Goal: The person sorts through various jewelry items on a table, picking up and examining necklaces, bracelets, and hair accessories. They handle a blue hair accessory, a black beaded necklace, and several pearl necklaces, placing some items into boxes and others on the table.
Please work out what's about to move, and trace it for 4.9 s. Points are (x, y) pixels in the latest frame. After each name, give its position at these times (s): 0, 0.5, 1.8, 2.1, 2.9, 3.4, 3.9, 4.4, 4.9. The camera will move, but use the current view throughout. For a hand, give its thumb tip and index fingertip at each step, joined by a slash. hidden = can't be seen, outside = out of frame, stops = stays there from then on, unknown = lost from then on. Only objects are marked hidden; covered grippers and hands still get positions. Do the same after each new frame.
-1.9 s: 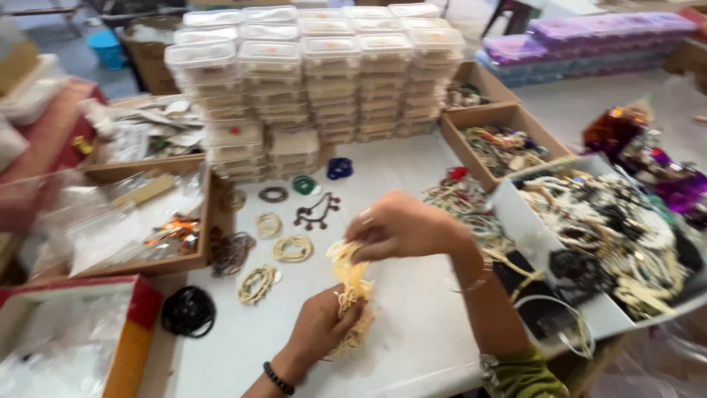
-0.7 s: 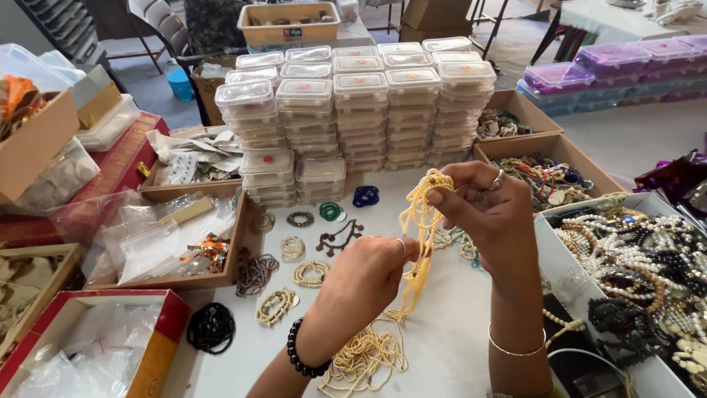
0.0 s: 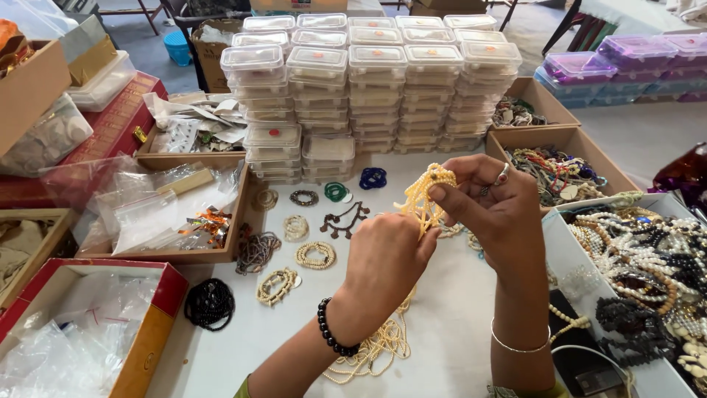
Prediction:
cream multi-strand bead necklace: (426, 197) (444, 219) (407, 241) (420, 255) (420, 235) (399, 195) (345, 248) (389, 237) (407, 232)
left hand: (440, 234)/(410, 246) (424, 252)/(417, 237) (406, 217)/(399, 208) (372, 265)/(401, 234) (409, 233)/(408, 222) (335, 203)/(334, 183) (179, 192)/(178, 171) (397, 244)/(374, 196) (420, 237)/(406, 230)
right hand: (438, 190)/(443, 172) (475, 197)/(480, 182) (425, 237)/(433, 221) (438, 230)/(446, 214) (439, 238)/(440, 228) (470, 193)/(463, 191) (426, 206)/(424, 204) (387, 219)/(389, 208) (423, 215)/(434, 216)

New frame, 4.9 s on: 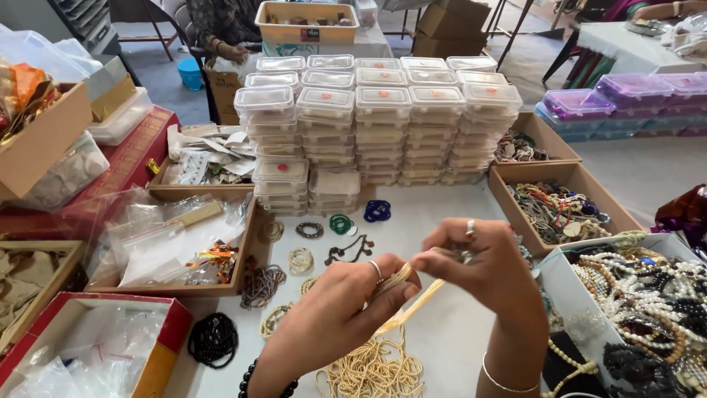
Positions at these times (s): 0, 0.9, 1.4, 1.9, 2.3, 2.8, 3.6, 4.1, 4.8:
cream multi-strand bead necklace: (400, 279) (396, 253) (428, 292) (426, 264) (428, 239) (405, 238) (398, 244) (374, 249) (394, 223)
left hand: (410, 287)/(398, 278) (312, 260)/(308, 230) (434, 269)/(435, 248) (420, 259)/(428, 288) (405, 239)/(408, 252) (395, 243)/(393, 242) (389, 231)/(410, 256) (373, 228)/(399, 247) (351, 223)/(353, 262)
right hand: (417, 260)/(427, 260) (464, 215)/(467, 211) (429, 261)/(431, 257) (428, 244)/(436, 240) (419, 245)/(427, 236) (409, 242)/(410, 226) (404, 218)/(410, 228) (388, 252)/(378, 224) (429, 214)/(417, 197)

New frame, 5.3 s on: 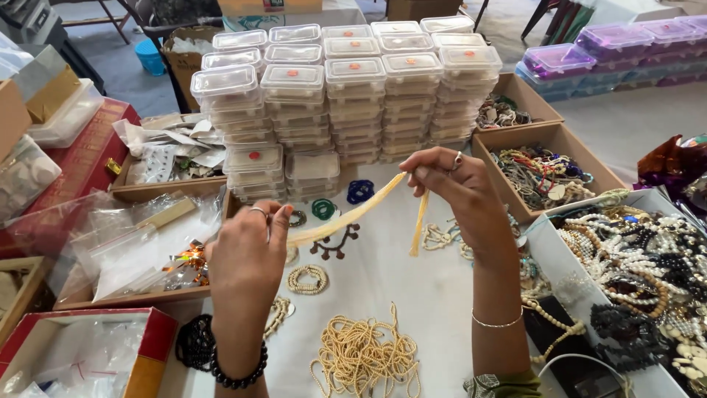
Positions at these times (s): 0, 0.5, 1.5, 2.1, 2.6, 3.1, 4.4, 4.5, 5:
cream multi-strand bead necklace: (353, 216) (368, 261) (341, 210) (370, 239) (346, 222) (352, 214) (359, 210) (363, 209) (342, 221)
left hand: (288, 206)/(280, 215) (360, 209)/(379, 212) (353, 220)/(369, 187) (376, 278)/(376, 253) (337, 217)/(373, 208) (353, 221)/(380, 219) (348, 209)/(366, 239) (352, 214)/(373, 242) (337, 209)/(363, 223)
right hand: (420, 170)/(406, 169) (375, 228)/(371, 246) (368, 233)/(366, 221) (388, 234)/(388, 227) (380, 211)/(366, 193) (354, 239)/(334, 186) (388, 199)/(363, 171) (394, 189)/(371, 168) (355, 221)/(329, 193)

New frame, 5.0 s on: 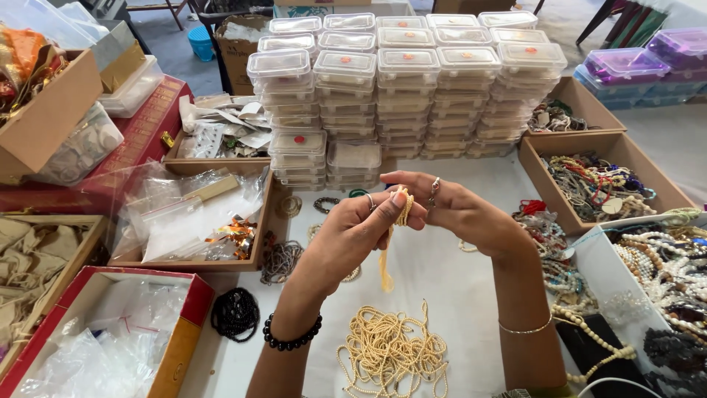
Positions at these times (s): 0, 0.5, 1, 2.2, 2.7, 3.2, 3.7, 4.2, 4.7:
cream multi-strand bead necklace: (400, 210) (391, 195) (384, 195) (370, 182) (395, 219) (440, 242) (371, 150) (413, 199) (381, 183)
left hand: (400, 197)/(422, 214) (391, 187)/(414, 195) (370, 176)/(399, 192) (354, 170)/(391, 169) (368, 188)/(413, 230) (432, 221)/(452, 268) (363, 176)/(385, 130) (425, 209)/(410, 214) (378, 172)/(398, 187)
right hand: (412, 212)/(387, 182) (402, 222)/(382, 188) (417, 207)/(390, 185) (374, 205)/(371, 190) (472, 152)/(476, 136) (506, 142)/(514, 131) (426, 175)/(423, 165) (436, 176)/(434, 167) (374, 249)/(364, 200)

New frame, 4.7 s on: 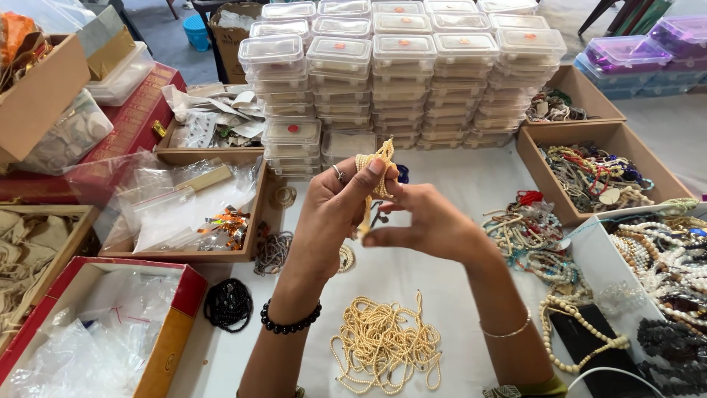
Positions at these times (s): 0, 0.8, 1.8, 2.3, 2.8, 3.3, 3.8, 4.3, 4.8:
cream multi-strand bead necklace: (376, 172) (401, 199) (397, 179) (377, 173) (374, 167) (410, 217) (371, 289) (367, 298) (375, 298)
left hand: (373, 162)/(394, 177) (415, 203)/(406, 216) (400, 183)/(405, 199) (388, 170)/(385, 184) (365, 155)/(376, 172) (392, 208)/(396, 213) (316, 277)/(353, 300) (323, 287)/(369, 303) (318, 288)/(373, 303)
right hand: (370, 241)/(359, 191) (417, 189)/(408, 179) (406, 170)/(399, 153) (394, 167)/(392, 148) (380, 194)/(381, 149) (377, 247)/(368, 195) (359, 306)/(349, 291) (361, 309)/(347, 299) (369, 310)/(354, 296)

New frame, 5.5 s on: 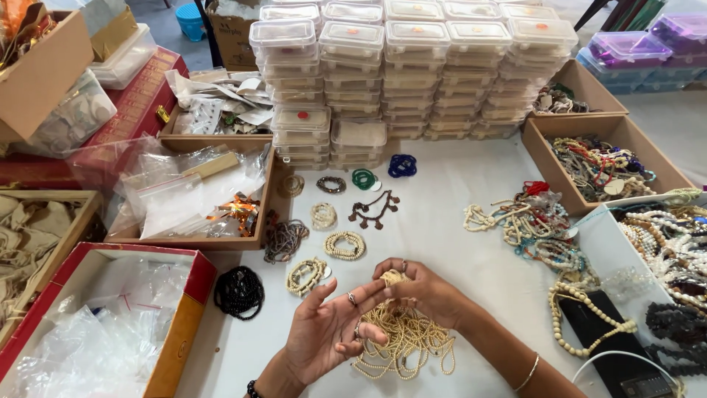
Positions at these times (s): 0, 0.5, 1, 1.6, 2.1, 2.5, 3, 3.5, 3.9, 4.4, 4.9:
cream multi-strand bead necklace: (392, 279) (405, 274) (397, 293) (459, 164) (452, 173) stops
tangle of cream bead strands: (404, 336) (404, 336) (404, 336) (404, 336) (404, 336) (404, 336) (420, 354) (428, 326) (386, 355) (368, 346) (367, 346)
bunch of white, red and turquoise bead necklaces: (528, 222) (528, 222) (528, 222) (528, 222) (528, 222) (556, 208) (555, 218) stops
left hand: (333, 278)/(387, 285) (330, 283)/(381, 277) (393, 318)/(393, 289) (414, 354)/(416, 315) (400, 334)/(402, 305) (397, 312)/(398, 289) (422, 333)/(412, 313) (455, 376)/(462, 344) (413, 335)/(381, 338) (385, 327)/(354, 318) (383, 308)/(374, 303)
right hand: (385, 293)/(377, 280) (409, 262)/(395, 251) (395, 265)/(380, 267) (464, 150)/(451, 146) (455, 161)/(459, 146) (500, 217)/(499, 198) (478, 235)/(477, 227) (496, 224)/(488, 213) (499, 228)/(501, 207) (495, 233)/(498, 215) (467, 268)/(463, 260)

